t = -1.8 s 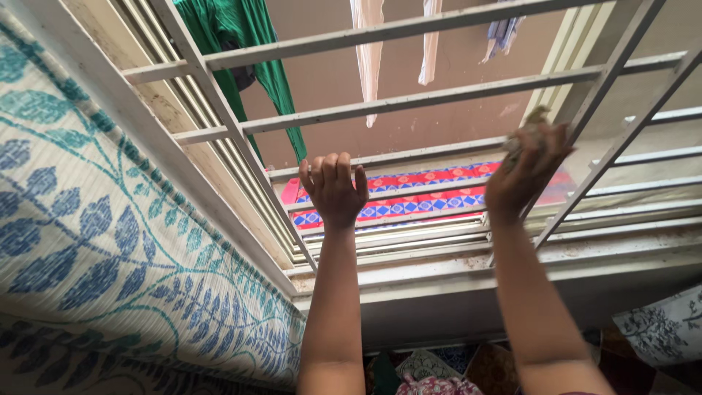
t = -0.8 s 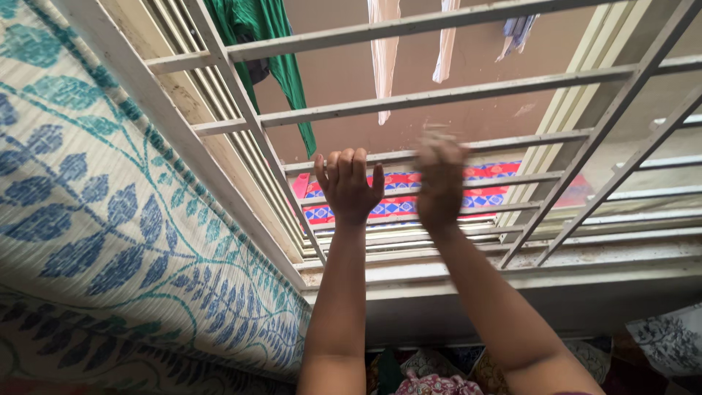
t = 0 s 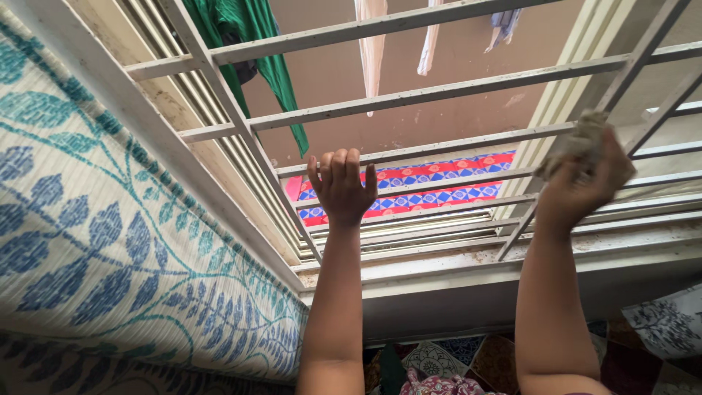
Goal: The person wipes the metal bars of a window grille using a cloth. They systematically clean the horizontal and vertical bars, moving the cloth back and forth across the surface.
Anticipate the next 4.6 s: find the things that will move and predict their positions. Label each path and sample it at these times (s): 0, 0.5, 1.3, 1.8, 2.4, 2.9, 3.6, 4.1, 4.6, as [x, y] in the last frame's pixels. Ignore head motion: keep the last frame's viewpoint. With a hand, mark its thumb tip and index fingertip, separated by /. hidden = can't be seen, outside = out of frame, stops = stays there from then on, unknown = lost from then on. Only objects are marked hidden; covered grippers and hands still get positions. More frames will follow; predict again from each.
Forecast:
crumpled grey-beige cleaning cloth: [578, 147] [424, 147] [373, 146] [337, 181] [470, 182] [426, 176] [359, 193] [396, 195] [523, 211]
left hand: [369, 161]/[353, 152] [365, 162]/[350, 152] [348, 196]/[331, 167] [346, 227]/[324, 205] [386, 234]/[365, 207] [363, 228]/[357, 215] [375, 231]/[354, 219] [368, 235]/[359, 222] [372, 232]/[355, 218]
right hand: [575, 155]/[594, 131] [426, 170]/[415, 155] [369, 166]/[360, 143] [328, 195]/[328, 171] [455, 180]/[464, 169] [411, 191]/[406, 183] [347, 220]/[341, 202] [390, 214]/[379, 196] [516, 217]/[526, 197]

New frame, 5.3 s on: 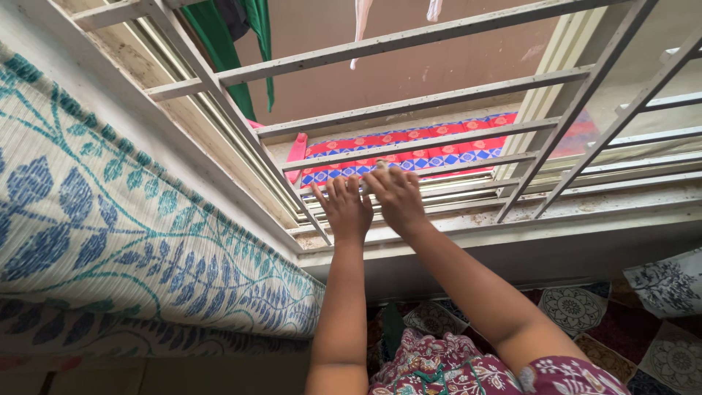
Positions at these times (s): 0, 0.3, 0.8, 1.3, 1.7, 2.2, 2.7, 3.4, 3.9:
crumpled grey-beige cleaning cloth: [382, 171] [510, 158] [489, 169] [482, 161] [475, 154] hidden hidden [407, 160] [505, 148]
left hand: [365, 191]/[355, 180] [365, 190]/[353, 181] [362, 188]/[360, 187] [376, 185]/[370, 174] [380, 176]/[377, 177] [380, 180]/[375, 178] [382, 181]/[375, 172] stops
right hand: [381, 190]/[368, 176] [509, 164]/[502, 151] [452, 170]/[453, 174] [392, 186]/[382, 170] [469, 162]/[471, 157] [406, 174]/[408, 170] [405, 181]/[402, 169] [402, 180]/[389, 165] [489, 163]/[486, 150]

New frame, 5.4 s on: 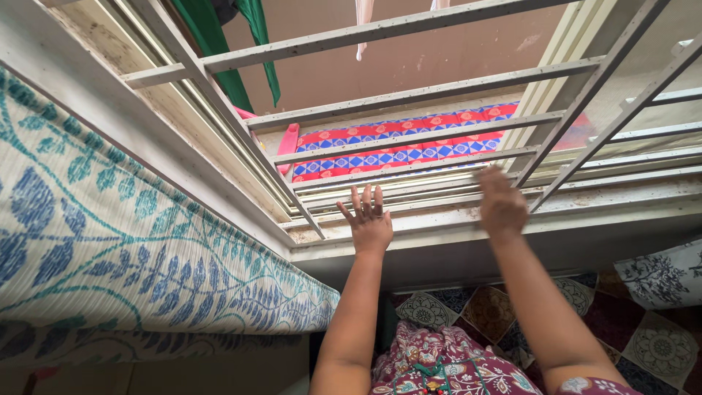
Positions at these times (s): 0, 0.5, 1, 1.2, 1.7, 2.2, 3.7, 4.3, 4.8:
crumpled grey-beige cleaning cloth: [490, 174] [452, 184] [504, 178] [487, 189] [321, 195] [329, 218] [418, 215] [474, 197] [477, 199]
left hand: [389, 211]/[377, 188] [394, 217]/[379, 187] [393, 218]/[379, 185] [391, 219]/[376, 189] [321, 234]/[310, 216] [358, 248]/[342, 240] [384, 212]/[367, 208] [380, 210]/[362, 204] [381, 210]/[363, 203]
right hand: [491, 187]/[482, 175] [439, 201]/[437, 184] [496, 190]/[506, 171] [486, 184]/[489, 172] [310, 216]/[307, 204] [336, 243]/[319, 228] [422, 215]/[413, 202] [459, 205]/[462, 186] [475, 204]/[468, 187]

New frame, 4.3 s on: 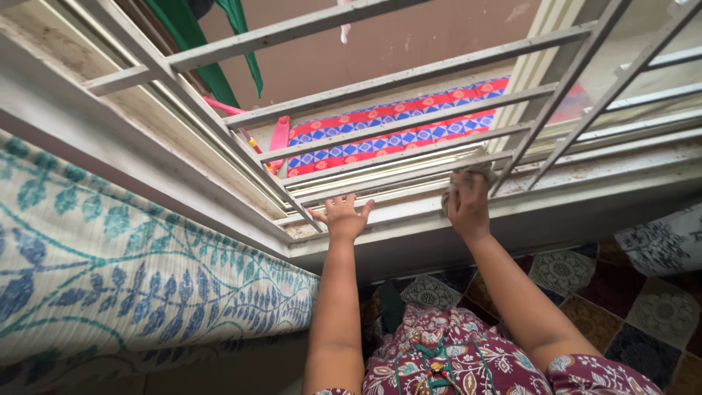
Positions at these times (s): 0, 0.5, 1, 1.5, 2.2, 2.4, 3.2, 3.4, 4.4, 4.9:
crumpled grey-beige cleaning cloth: [465, 184] [468, 186] [384, 196] [53, 4] [256, 171] [200, 109] [330, 233] [313, 234] [216, 80] outside
left hand: [372, 204]/[354, 199] [374, 204]/[355, 197] [368, 216]/[368, 195] outside [128, 28]/outside [136, 60]/outside [222, 138]/[159, 96] [218, 138]/[154, 102] outside outside
right hand: [450, 193]/[452, 174] [466, 191]/[459, 174] [387, 195]/[386, 185] outside [245, 169]/[252, 178] [193, 105]/[185, 99] [330, 244]/[321, 239] [320, 246]/[315, 240] unknown

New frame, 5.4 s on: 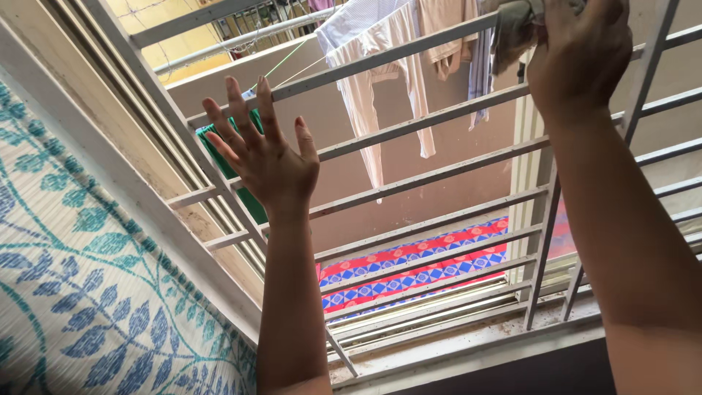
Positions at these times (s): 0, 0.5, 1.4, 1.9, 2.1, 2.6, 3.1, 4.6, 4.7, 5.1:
crumpled grey-beige cleaning cloth: [519, 29] [228, 98] [418, 172] [508, 192] [480, 207] [504, 201] [396, 242] [413, 267] [413, 266] [528, 241]
left hand: [293, 120]/[259, 81] [290, 120]/[216, 107] [386, 202]/[351, 183] [394, 244]/[377, 230] [390, 252]/[376, 240] [385, 259]/[369, 241] [399, 259]/[366, 246] [407, 280]/[392, 259] [407, 280]/[392, 260] [418, 296]/[402, 274]
right hand: [552, 31]/outside [260, 113]/[250, 87] [422, 192]/[422, 174] [511, 210]/[509, 199] [466, 225]/[470, 209] [500, 223]/[499, 198] [406, 264]/[403, 244] [413, 293]/[410, 268] [413, 293]/[411, 266] [513, 256]/[524, 233]

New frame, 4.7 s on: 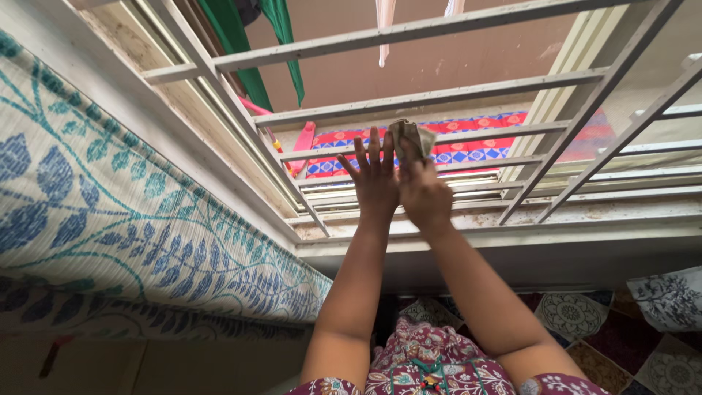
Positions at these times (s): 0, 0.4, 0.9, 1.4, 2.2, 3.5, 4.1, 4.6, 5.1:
crumpled grey-beige cleaning cloth: [410, 143] [550, 133] [417, 161] [488, 166] [461, 167] [454, 160] [403, 162] [491, 159] [614, 184]
left hand: [400, 159]/[387, 132] [409, 177]/[397, 150] [398, 184]/[396, 161] [400, 186]/[392, 162] [399, 188]/[391, 163] [397, 192]/[389, 163] [397, 189]/[388, 163] [396, 194]/[387, 166] [428, 198]/[408, 171]
right hand: [403, 171]/[407, 142] [527, 148]/[550, 122] [416, 184]/[421, 162] [466, 180]/[490, 151] [448, 188]/[466, 154] [442, 171]/[444, 157] [392, 174]/[393, 162] [492, 173]/[489, 159] [608, 189]/[621, 175]

